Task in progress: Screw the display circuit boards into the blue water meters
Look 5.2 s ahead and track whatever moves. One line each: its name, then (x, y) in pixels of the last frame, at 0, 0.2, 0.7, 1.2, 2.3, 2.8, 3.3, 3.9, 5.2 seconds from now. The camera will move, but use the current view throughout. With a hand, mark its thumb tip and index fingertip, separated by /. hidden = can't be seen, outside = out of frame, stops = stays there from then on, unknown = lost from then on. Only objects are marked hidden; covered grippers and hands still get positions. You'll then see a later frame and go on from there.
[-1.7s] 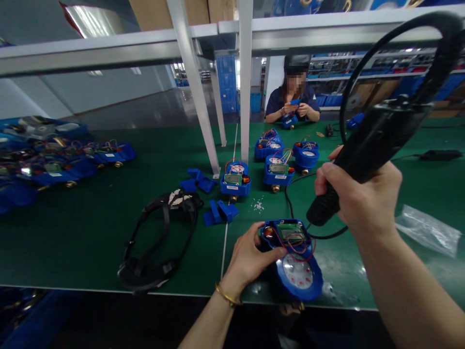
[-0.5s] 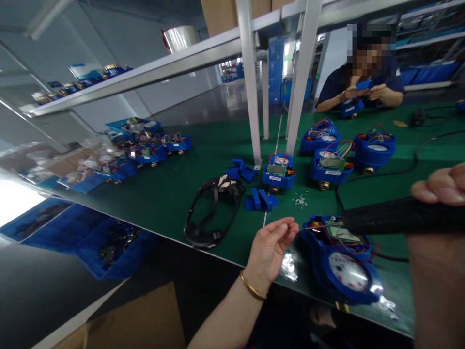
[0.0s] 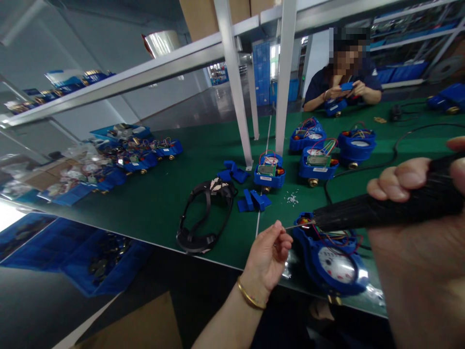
black electric screwdriver: (400, 202) (398, 199) (421, 196) (437, 197) (440, 206) (445, 206) outside (404, 125) (426, 210)
left hand: (277, 222)/(282, 230) (280, 221)/(283, 231) (290, 218)/(292, 237) (293, 216)/(296, 236) (292, 216)/(295, 238) (297, 217)/(300, 245) (312, 233)/(294, 228) (319, 236)/(307, 241) (253, 211)/(282, 205)
right hand: (458, 171)/(461, 147) (438, 177)/(441, 147) (462, 169)/(459, 145) outside outside outside outside (344, 140)/(361, 128) outside

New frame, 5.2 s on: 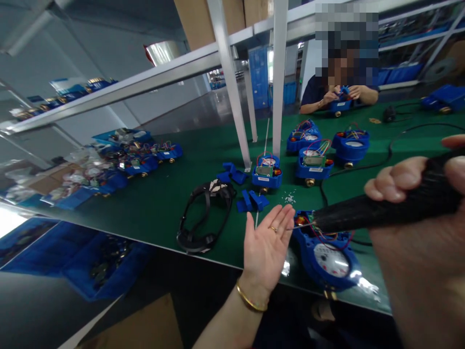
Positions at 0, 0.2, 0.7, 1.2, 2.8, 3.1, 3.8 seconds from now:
black electric screwdriver: (400, 202) (385, 196) (383, 196) (394, 199) (412, 189) (442, 149) (364, 139)
left hand: (250, 210)/(278, 203) (252, 212)/(285, 206) (287, 226)/(284, 227) (286, 229)/(283, 226) (288, 221)/(294, 231) (309, 238)/(299, 241) (315, 237)/(305, 247)
right hand: (451, 169)/(460, 144) (395, 179)/(407, 148) (407, 173)/(420, 144) (439, 171)/(445, 144) (451, 160)/(454, 137) (410, 132)/(429, 117) (319, 157)/(329, 147)

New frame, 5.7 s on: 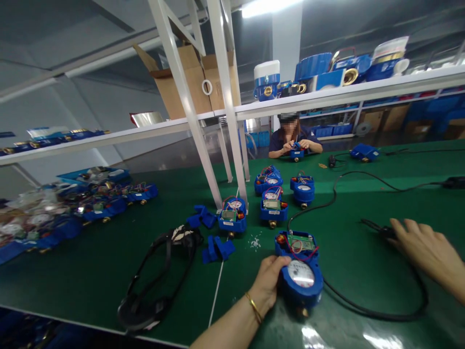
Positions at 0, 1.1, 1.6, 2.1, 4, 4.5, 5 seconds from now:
black electric screwdriver: (414, 242) (402, 240) stops
blue water meter: (299, 267) (311, 213) (311, 214) (311, 214) (300, 187) (296, 182) (294, 185)
blue water meter: (273, 207) (273, 207) (272, 207) (294, 254) hidden (281, 251) (281, 258)
green display circuit board: (272, 205) (272, 205) (273, 206) (314, 258) hidden hidden hidden
left hand: (291, 257)/(285, 265) (307, 219)/(303, 228) (249, 264)/(252, 270) (259, 238)/(259, 232) unknown
right hand: (383, 235)/(384, 232) (322, 220)/(319, 219) (281, 207)/(279, 211) (316, 247)/(316, 253) (295, 191)/(311, 184) (290, 184)/(309, 175) (324, 302)/(321, 289)

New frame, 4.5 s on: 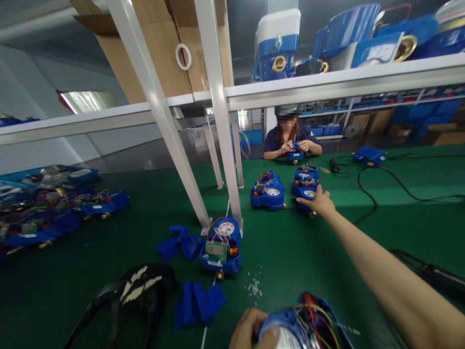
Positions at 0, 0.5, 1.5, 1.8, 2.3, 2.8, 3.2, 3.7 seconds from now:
blue water meter: (307, 196) (314, 209) stops
blue water meter: (305, 328) outside outside outside outside stops
left hand: (275, 327)/(273, 327) (291, 317)/(286, 327) outside outside (320, 345)/(314, 317) (271, 311)/(268, 293) outside/(312, 335) outside/(315, 344)
right hand: (297, 196)/(319, 185) outside outside outside outside outside outside outside

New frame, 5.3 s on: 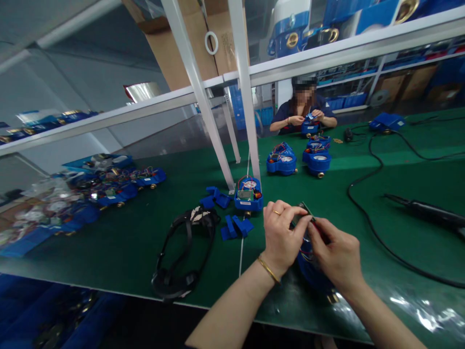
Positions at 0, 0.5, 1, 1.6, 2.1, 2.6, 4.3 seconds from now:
green display circuit board: (304, 210) hidden hidden (315, 214) (317, 209) (317, 213) (320, 213)
blue plastic board holder: (242, 226) (242, 226) (242, 226) (242, 226) (242, 226) (242, 226) (249, 234)
left hand: (307, 215)/(305, 215) (310, 218)/(307, 215) (308, 217)/(305, 214) (267, 253)/(268, 259) (253, 248)/(256, 244) (240, 228)/(243, 224) (242, 226)/(237, 239)

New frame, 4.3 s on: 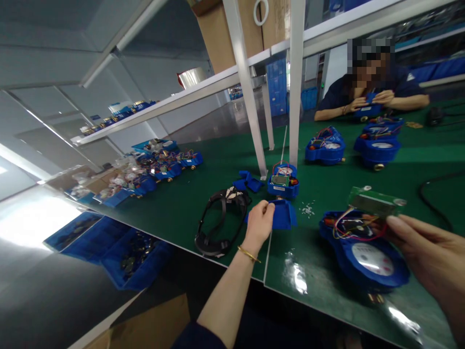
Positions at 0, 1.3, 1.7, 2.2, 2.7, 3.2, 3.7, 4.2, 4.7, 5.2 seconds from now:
green display circuit board: (376, 203) (350, 199) (349, 199) (347, 201) (349, 199) (351, 200) (351, 196) (349, 198) stops
blue plastic board holder: (282, 214) (333, 191) (332, 190) (332, 189) (334, 189) (336, 190) (337, 188) (348, 188) (348, 191) (348, 192)
left hand: (277, 204)/(271, 215) (336, 199)/(337, 202) (336, 198)/(331, 203) (334, 197)/(334, 198) (334, 197)/(336, 202) (339, 197)/(340, 203) (339, 196)/(338, 205) (337, 193)/(344, 198) (350, 207)/(338, 203) (350, 207)/(337, 201)
right hand: (384, 223)/(388, 216) (361, 210)/(370, 205) (358, 209)/(368, 205) (359, 209)/(365, 205) (361, 206)/(368, 204) (359, 206)/(376, 205) (360, 202)/(374, 206) (360, 206)/(356, 201) (354, 206)/(354, 206) (357, 205)/(357, 207)

